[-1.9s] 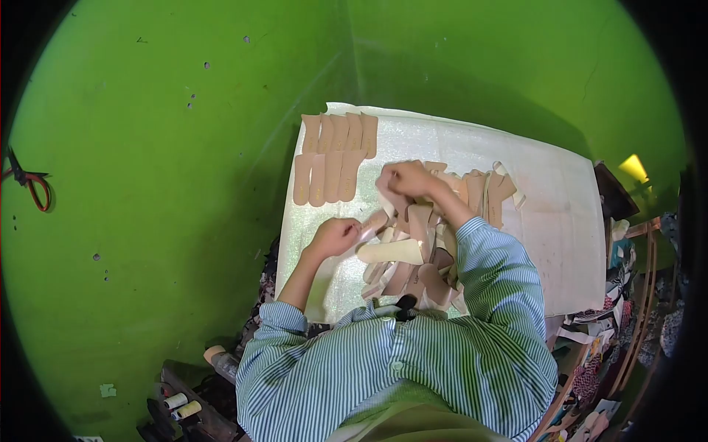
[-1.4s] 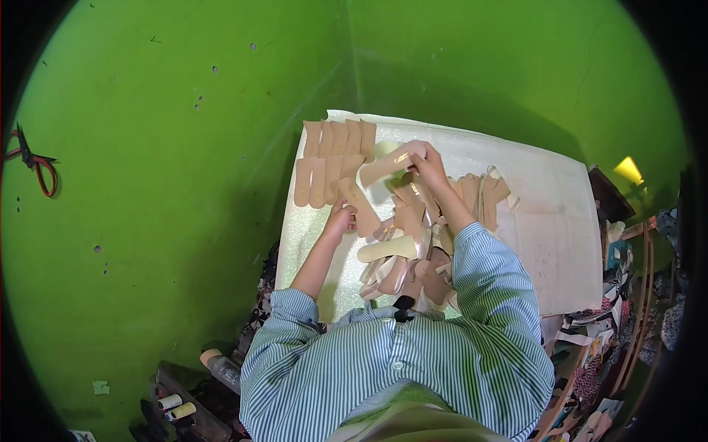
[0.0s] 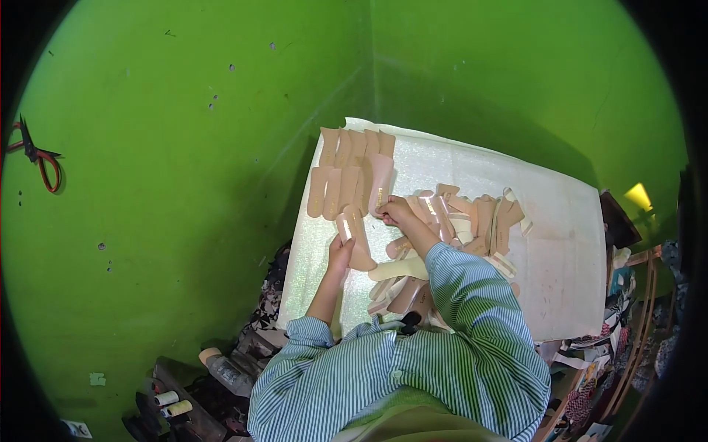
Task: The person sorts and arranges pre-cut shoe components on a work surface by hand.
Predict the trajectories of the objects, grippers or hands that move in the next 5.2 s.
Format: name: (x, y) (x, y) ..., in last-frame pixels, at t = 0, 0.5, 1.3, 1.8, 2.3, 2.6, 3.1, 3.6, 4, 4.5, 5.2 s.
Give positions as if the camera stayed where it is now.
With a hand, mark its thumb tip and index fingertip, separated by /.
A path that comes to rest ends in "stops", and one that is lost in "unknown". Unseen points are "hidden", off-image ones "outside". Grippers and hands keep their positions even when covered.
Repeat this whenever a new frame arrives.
tan insole piece: (381, 182) (407, 152) (400, 154) stops
tan insole piece: (357, 235) (359, 238) (371, 226) (400, 184) (373, 188) (378, 190) stops
tan insole piece: (345, 230) (348, 234) (361, 227) (353, 232) (349, 235) (352, 236) (356, 227) (371, 231) (413, 161) stops
left hand: (353, 237)/(353, 231) (354, 239)/(356, 232) (366, 229)/(368, 224) (348, 229)/(354, 227) (346, 231)/(350, 230) (348, 233)/(353, 231) (352, 228)/(357, 223) (364, 224)/(366, 219) (367, 235)/(371, 230) (374, 244)/(377, 240) (380, 234)/(384, 232)
right hand: (377, 209)/(379, 203) (399, 175)/(410, 166) (380, 190)/(378, 183) (395, 202)/(397, 192) (373, 209)/(379, 202) (371, 209)/(380, 203) (382, 218)/(386, 209) (382, 208)/(379, 200) (406, 181)/(409, 173) (417, 167)/(424, 161) (424, 195)/(416, 185)

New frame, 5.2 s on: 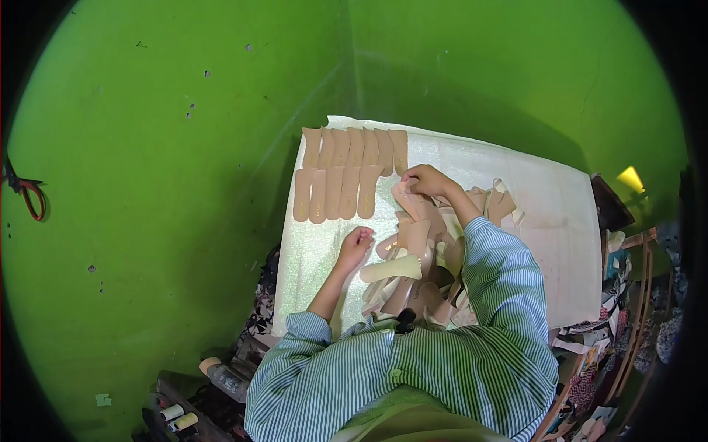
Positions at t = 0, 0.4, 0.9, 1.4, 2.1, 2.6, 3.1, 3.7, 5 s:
tan insole piece: (410, 202) (381, 217) (373, 229) (363, 205) (386, 215) (413, 231) (434, 244) (417, 243) (354, 244)
tan insole piece: hidden hidden hidden (432, 261) (459, 256) (484, 250) (468, 221) (470, 254) (442, 218)
left hand: (369, 235)/(373, 232) (358, 200)/(376, 201) (371, 220)/(365, 203) (351, 217)/(344, 200) (379, 225)/(377, 207) (441, 269)/(447, 253) (421, 251)/(417, 225) (408, 247)/(408, 219) (348, 243)/(338, 223)
right hand: (411, 193)/(403, 183) (386, 220)/(378, 216) (406, 257)/(402, 254) (432, 244)/(430, 239) (473, 221)/(475, 217) (500, 219)/(502, 216) (504, 216)/(505, 214) (461, 271)/(458, 267) (454, 224)/(456, 217)

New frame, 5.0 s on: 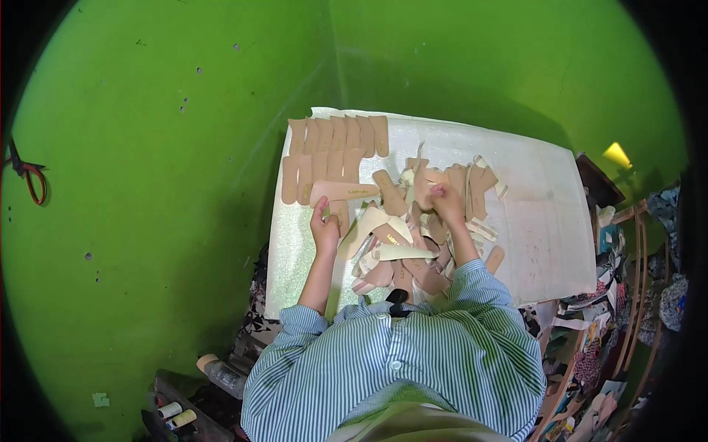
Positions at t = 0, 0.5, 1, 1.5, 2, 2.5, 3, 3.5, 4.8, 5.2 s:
tan insole piece: (340, 218) (326, 230) (323, 230) (329, 228) (330, 229) (338, 221) (347, 225) stops
tan insole piece: (344, 191) (330, 209) (326, 210) (332, 208) (333, 209) (343, 197) (354, 203) (360, 205) (354, 207) (355, 209)
tan insole piece: (423, 188) (395, 165) (363, 170) stops
tan insole piece: (389, 192) (389, 192) (389, 192) (388, 192) (387, 191) (402, 197) (434, 201) (447, 188) (384, 157) (380, 169)
left hand: (334, 216)/(324, 198) (322, 233)/(311, 218) (319, 233)/(309, 219) (324, 231)/(315, 217) (325, 232)/(315, 218) (332, 222)/(324, 205) (341, 226)/(334, 208) (346, 227)/(340, 208) (341, 229)/(335, 212) (341, 230)/(335, 213)
right hand: (435, 194)/(436, 187) (404, 184)/(406, 180) (367, 184)/(369, 180) (372, 187)/(375, 184) (385, 176)/(386, 174) (407, 192)/(407, 182) (440, 196)/(441, 193) (457, 177)/(458, 168) (390, 185)/(391, 182) (384, 190)/(388, 186)

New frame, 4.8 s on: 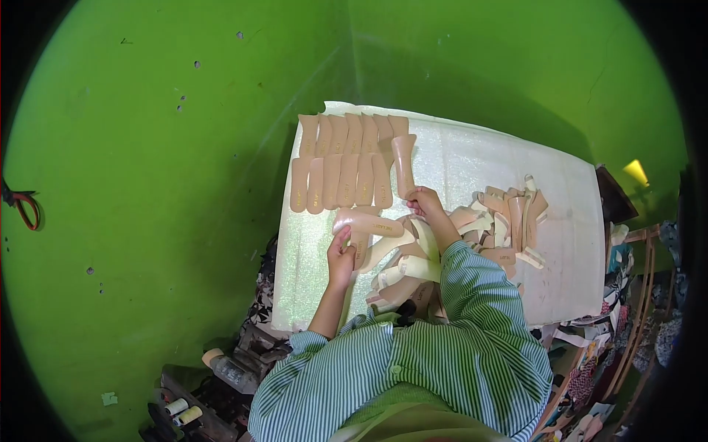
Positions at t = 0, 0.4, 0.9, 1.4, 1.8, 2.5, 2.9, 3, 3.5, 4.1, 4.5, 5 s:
tan insole piece: (361, 243) (359, 245) (361, 243) (374, 224) (369, 224) (394, 183) (414, 176) (413, 179) stops
tan insole piece: (368, 223) (370, 226) (371, 221) (417, 163) (413, 138) stops
tan insole piece: hidden hidden hidden hidden hidden hidden hidden hidden hidden (426, 242) (398, 208) (406, 191)
tan insole piece: hidden hidden hidden hidden hidden hidden hidden hidden hidden (450, 178) (434, 198) (434, 198)
left hand: (354, 247)/(348, 227) (354, 247)/(348, 228) (355, 244)/(350, 223) (365, 236)/(359, 215) (359, 239)/(350, 219) (389, 198)/(375, 180) (397, 195)/(398, 173) (396, 199)/(397, 177) (397, 201)/(398, 182) (417, 235)/(424, 221) (399, 213)/(401, 207) (391, 218)/(388, 210)
right hand: (408, 197)/(409, 194) (401, 202)/(406, 197) (405, 200)/(413, 194) (421, 181)/(420, 179) (420, 150)/(421, 151) (402, 198)/(401, 200) (422, 188)/(423, 187) (421, 189)/(423, 189) (433, 209)/(433, 198) (470, 178)/(470, 173) (424, 230)/(427, 213) (415, 209)/(413, 212)

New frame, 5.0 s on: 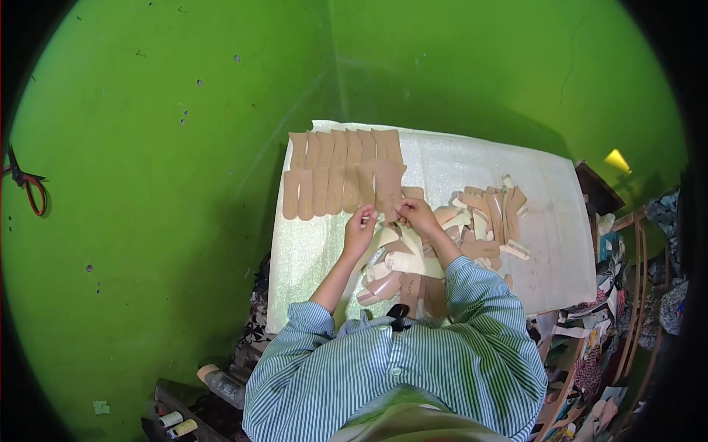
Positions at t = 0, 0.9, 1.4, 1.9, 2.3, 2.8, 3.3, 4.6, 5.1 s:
tan insole piece: (387, 189) (400, 148) (397, 149) (403, 149) stops
tan insole piece: (413, 196) (413, 196) (413, 196) (413, 196) (413, 196) (422, 188) (419, 190) (420, 153) (420, 153)
left hand: (375, 215)/(372, 209) (388, 175)/(387, 158) (393, 173)/(388, 163) (392, 174)/(389, 162) (394, 180)/(394, 164) (393, 212)/(397, 196) (380, 211)/(378, 189) (375, 218)/(380, 192) (384, 217)/(384, 194)
right hand: (397, 207)/(396, 210) (407, 157)/(412, 154) (402, 157)/(406, 155) (408, 155)/(412, 154) (418, 185)/(424, 181) (427, 179)/(432, 180) (426, 177)/(430, 179) (427, 146)/(430, 146) (425, 193)/(422, 184)

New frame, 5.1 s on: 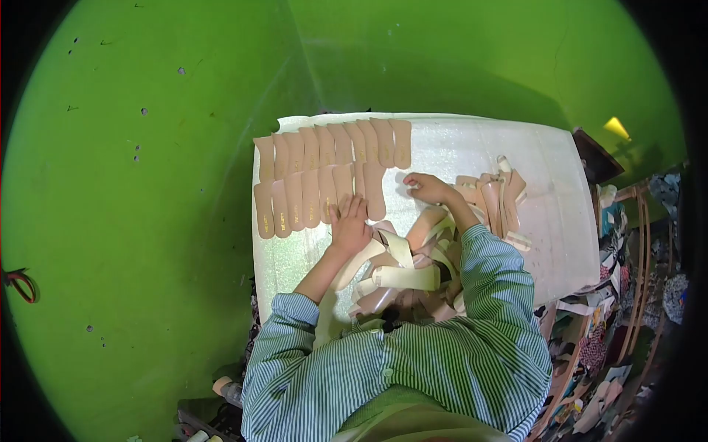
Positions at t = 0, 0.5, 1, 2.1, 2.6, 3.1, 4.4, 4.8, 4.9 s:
tan insole piece: (424, 227) (418, 222) (392, 240) (321, 267) (339, 249) (351, 226) (358, 213) (414, 161) (428, 153)
tan insole piece: hidden hidden hidden (400, 268) (381, 251) (396, 206) (408, 128) stops
left hand: (367, 227)/(365, 201) (397, 252)/(401, 237) (398, 254)/(389, 230) (320, 269)/(320, 257) (336, 249)/(339, 247) (352, 236)/(344, 222) (353, 221)/(351, 215) (371, 233)/(371, 226) (368, 237)/(370, 229)
right hand: (411, 192)/(407, 181) (430, 210)/(424, 194) (394, 244)/(396, 223) (411, 235)/(410, 209) (395, 237)/(389, 208) (405, 203)/(415, 173) (362, 201)/(359, 198) (419, 155)/(419, 154) (432, 145)/(434, 144)

